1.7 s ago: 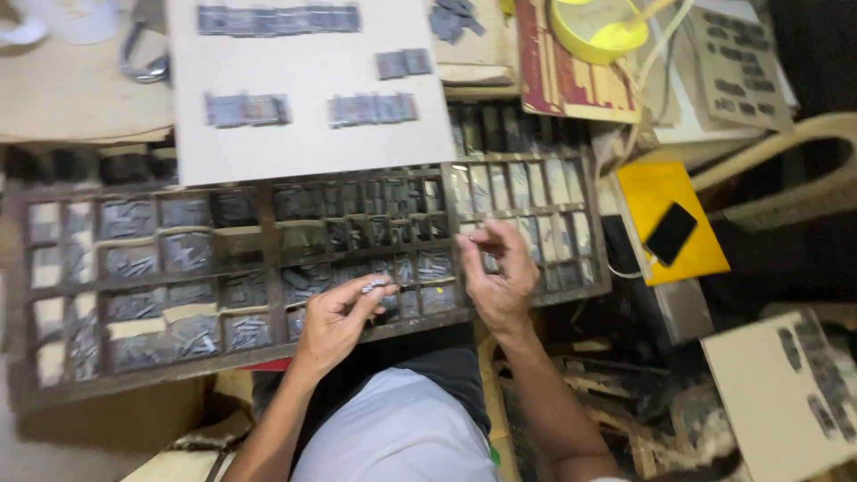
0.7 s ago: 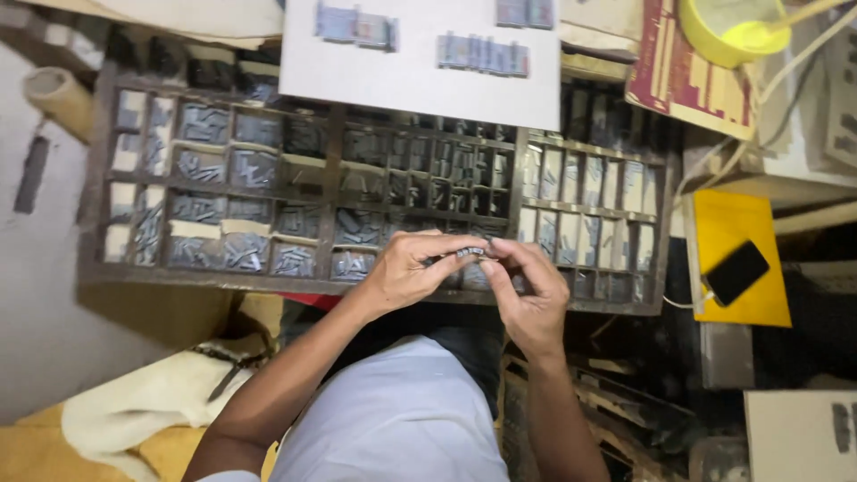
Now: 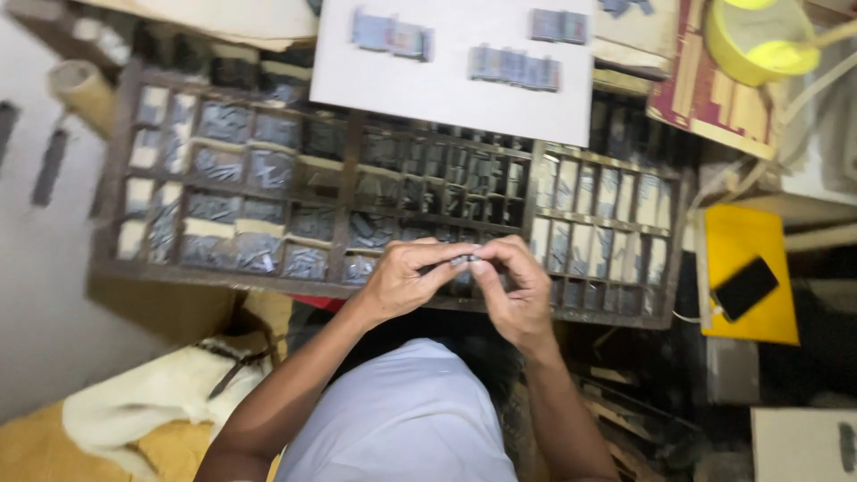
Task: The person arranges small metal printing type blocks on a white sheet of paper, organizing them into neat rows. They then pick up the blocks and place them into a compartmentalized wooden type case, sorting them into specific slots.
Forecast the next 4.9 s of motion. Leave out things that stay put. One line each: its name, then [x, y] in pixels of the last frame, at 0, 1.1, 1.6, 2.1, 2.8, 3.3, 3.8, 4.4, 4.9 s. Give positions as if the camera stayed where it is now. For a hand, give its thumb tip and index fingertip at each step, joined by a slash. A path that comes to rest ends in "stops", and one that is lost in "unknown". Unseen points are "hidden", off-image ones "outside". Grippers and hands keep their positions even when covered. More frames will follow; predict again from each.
small bunch of metal type pieces: [463, 258] [445, 257] [446, 256] [441, 253] [440, 255] [441, 253] [442, 255] [440, 255] [448, 258]
single metal type piece: hidden [548, 253] [588, 243] [633, 232] [620, 235] [630, 257] [623, 275] [624, 275] hidden
left hand: [464, 263]/[476, 248] [454, 258]/[466, 250] [452, 258]/[461, 252] [450, 255]/[460, 248] [448, 256]/[457, 249] [449, 254]/[457, 248] [450, 256]/[458, 250] [449, 256]/[458, 250] [457, 259]/[466, 250]
right hand: [478, 259]/[478, 253] [552, 254]/[552, 250] [618, 226]/[613, 222] [630, 229]/[662, 216] [617, 242]/[636, 225] [635, 264]/[644, 256] [624, 280]/[631, 270] [624, 275]/[647, 268] [565, 252]/[567, 247]

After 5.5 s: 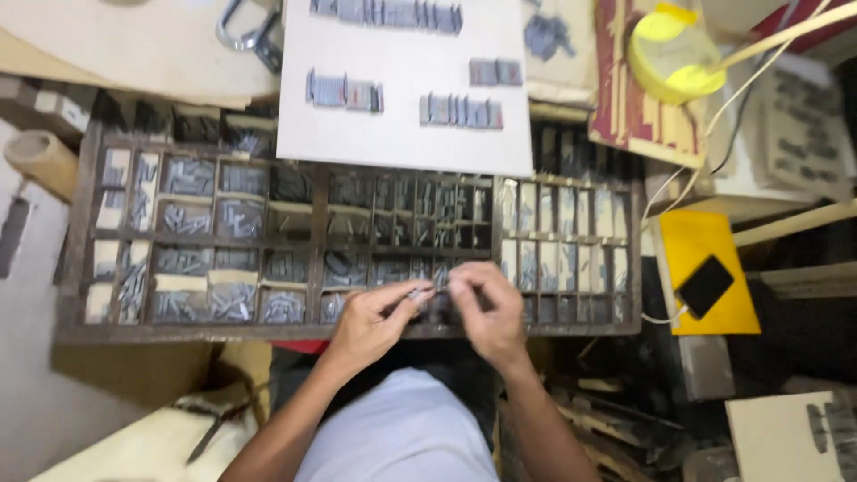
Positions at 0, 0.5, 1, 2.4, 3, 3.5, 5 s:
small bunch of metal type pieces: [419, 293] [393, 296] [368, 279] [379, 295] [336, 283] [330, 294] [162, 238]
left hand: [422, 296]/[431, 283] [399, 301]/[411, 291] [376, 282]/[387, 266] [379, 297]/[391, 280] [338, 286]/[340, 273] [321, 293]/[338, 279] [175, 245]/[177, 220]
right hand: [453, 280]/[452, 276] [483, 221]/[478, 221] [378, 160]/[381, 150] [399, 288]/[401, 288] [362, 276]/[356, 268] [346, 292]/[342, 289] [314, 301]/[313, 296]

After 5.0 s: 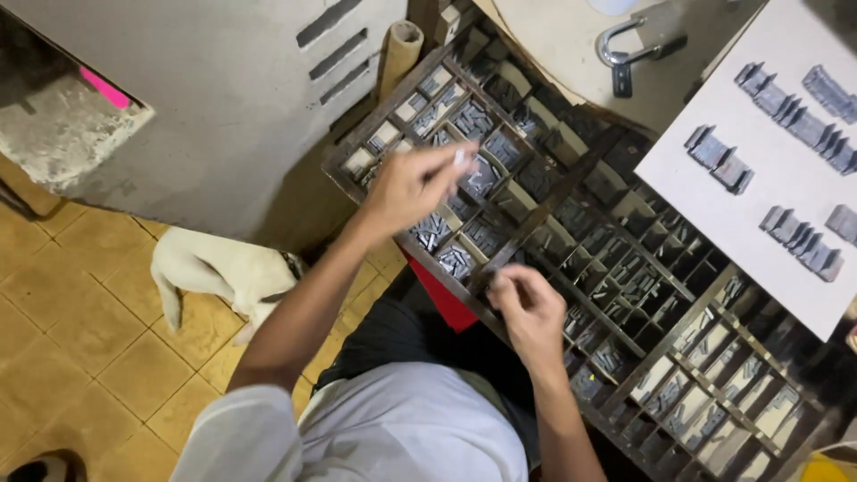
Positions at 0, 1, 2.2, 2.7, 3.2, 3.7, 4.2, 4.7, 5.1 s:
small bunch of metal type pieces: [461, 157] [444, 230] [406, 203] [390, 204] [413, 217] [509, 287] [516, 296] [529, 297] [566, 315]
left hand: [464, 168]/[479, 152] [437, 233]/[450, 229] [400, 211]/[411, 196] [387, 209]/[394, 194] [416, 229]/[428, 207] [506, 290]/[526, 274] [511, 299]/[535, 282] [540, 307]/[550, 300] [567, 325]/[585, 321]
right hand: [495, 278]/[496, 273] [481, 241]/[480, 225] [449, 233]/[440, 221] [424, 230]/[421, 232] [470, 229]/[463, 217] [507, 294]/[517, 279] [522, 299]/[526, 294] [706, 353]/[707, 346] [809, 438]/[812, 435]

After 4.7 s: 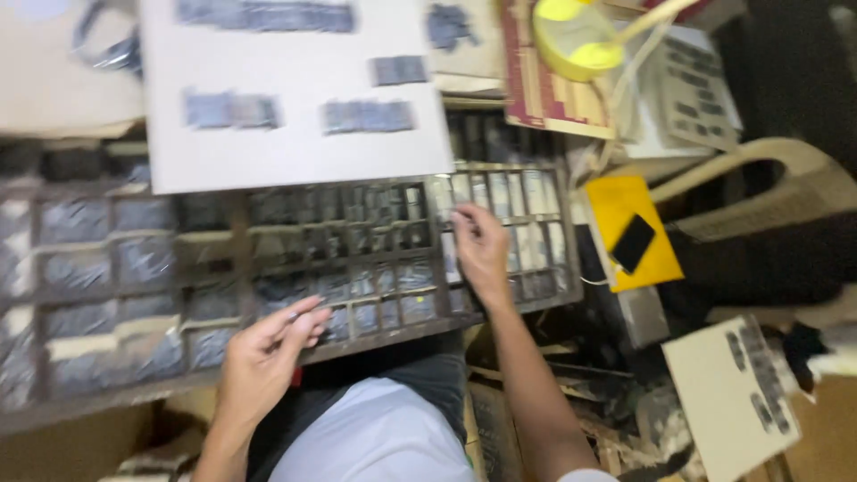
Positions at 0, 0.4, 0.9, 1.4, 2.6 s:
small bunch of metal type pieces: [295, 321] [327, 310] [354, 308] [366, 306] [295, 299]
left hand: [309, 321]/[318, 301] [334, 318]/[349, 296] [357, 309]/[369, 281] [360, 319]/[371, 292] [289, 302]/[303, 301]
right hand: [455, 217]/[453, 210] [560, 198]/[561, 193] [392, 296]/[386, 285] [370, 305]/[371, 303] [404, 236]/[400, 227]

